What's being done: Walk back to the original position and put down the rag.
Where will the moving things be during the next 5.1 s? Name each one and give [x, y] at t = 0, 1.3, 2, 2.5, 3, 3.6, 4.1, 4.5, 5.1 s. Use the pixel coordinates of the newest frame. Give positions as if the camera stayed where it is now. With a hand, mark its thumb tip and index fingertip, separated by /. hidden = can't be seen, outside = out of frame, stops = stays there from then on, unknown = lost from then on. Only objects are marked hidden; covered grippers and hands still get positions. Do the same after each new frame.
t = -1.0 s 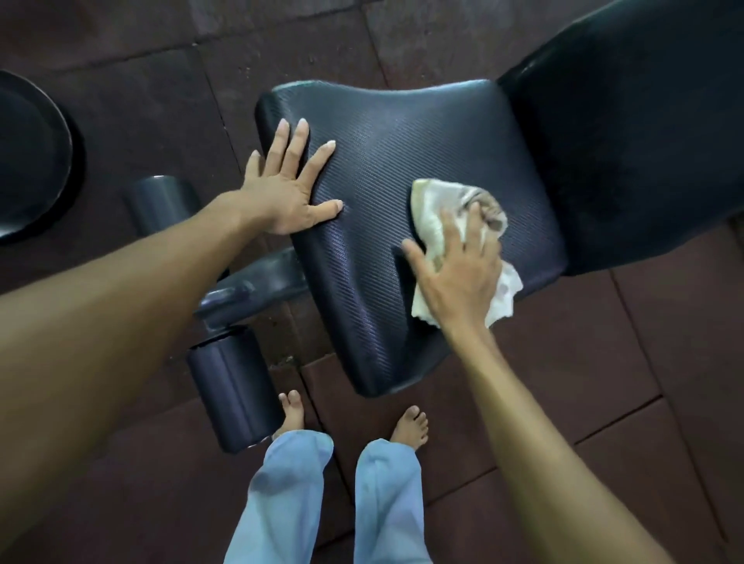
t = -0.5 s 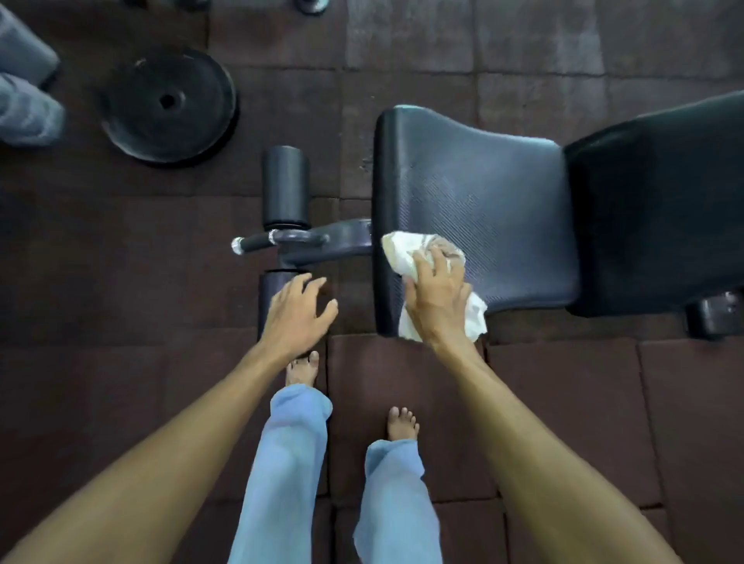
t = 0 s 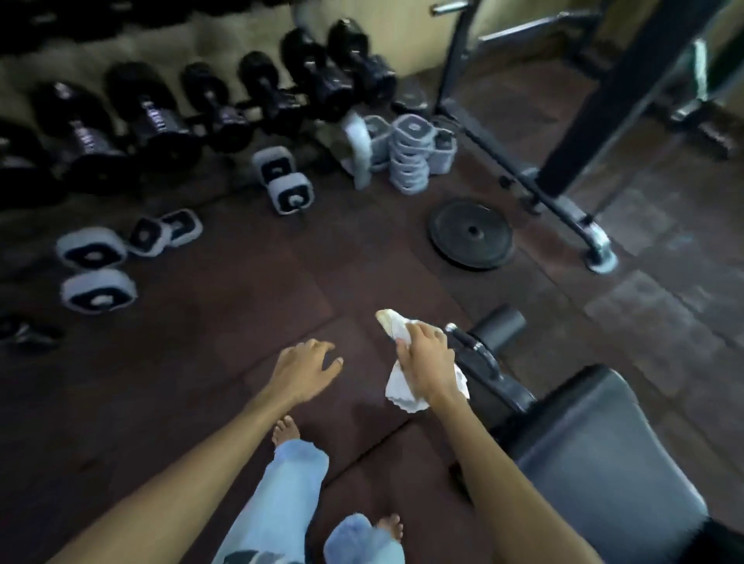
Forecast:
white coffee-print rag: [416, 365] outside outside outside outside hidden hidden hidden hidden
left hand: [341, 359]/[332, 346] outside outside outside unknown
right hand: [401, 338]/[405, 331] outside outside outside outside unknown

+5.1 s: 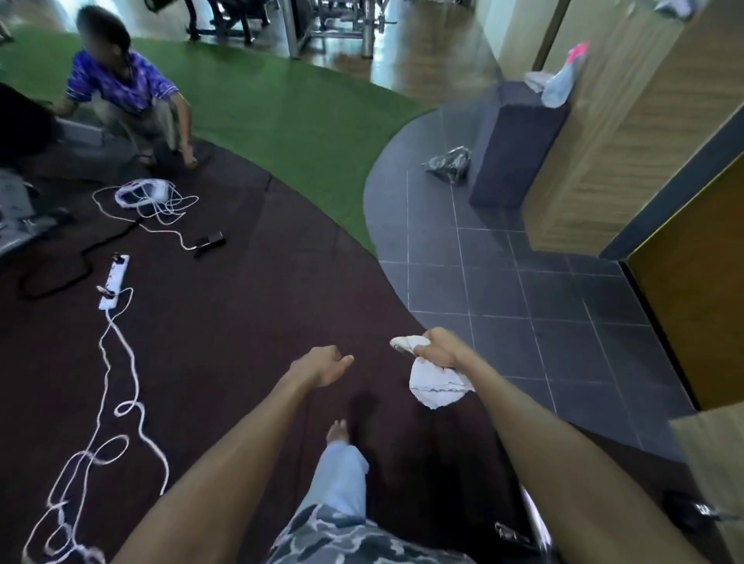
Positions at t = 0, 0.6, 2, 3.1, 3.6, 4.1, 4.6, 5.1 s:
white coffee-print rag: [435, 376] [437, 206] [504, 73] [519, 88] [516, 91] [517, 92] [517, 91] [518, 86]
left hand: [350, 357]/[326, 370] [382, 193]/[369, 206] [488, 63]/[483, 70] [519, 87]/[517, 84] [520, 87]/[515, 91] [528, 85]/[526, 87] [525, 84]/[525, 90] [519, 79]/[524, 81]
right hand: [419, 351]/[422, 353] [419, 180]/[430, 202] [510, 64]/[508, 69] [520, 89]/[521, 93] [523, 95]/[521, 91] [533, 100]/[531, 101] [537, 98]/[535, 101] [529, 89]/[534, 97]

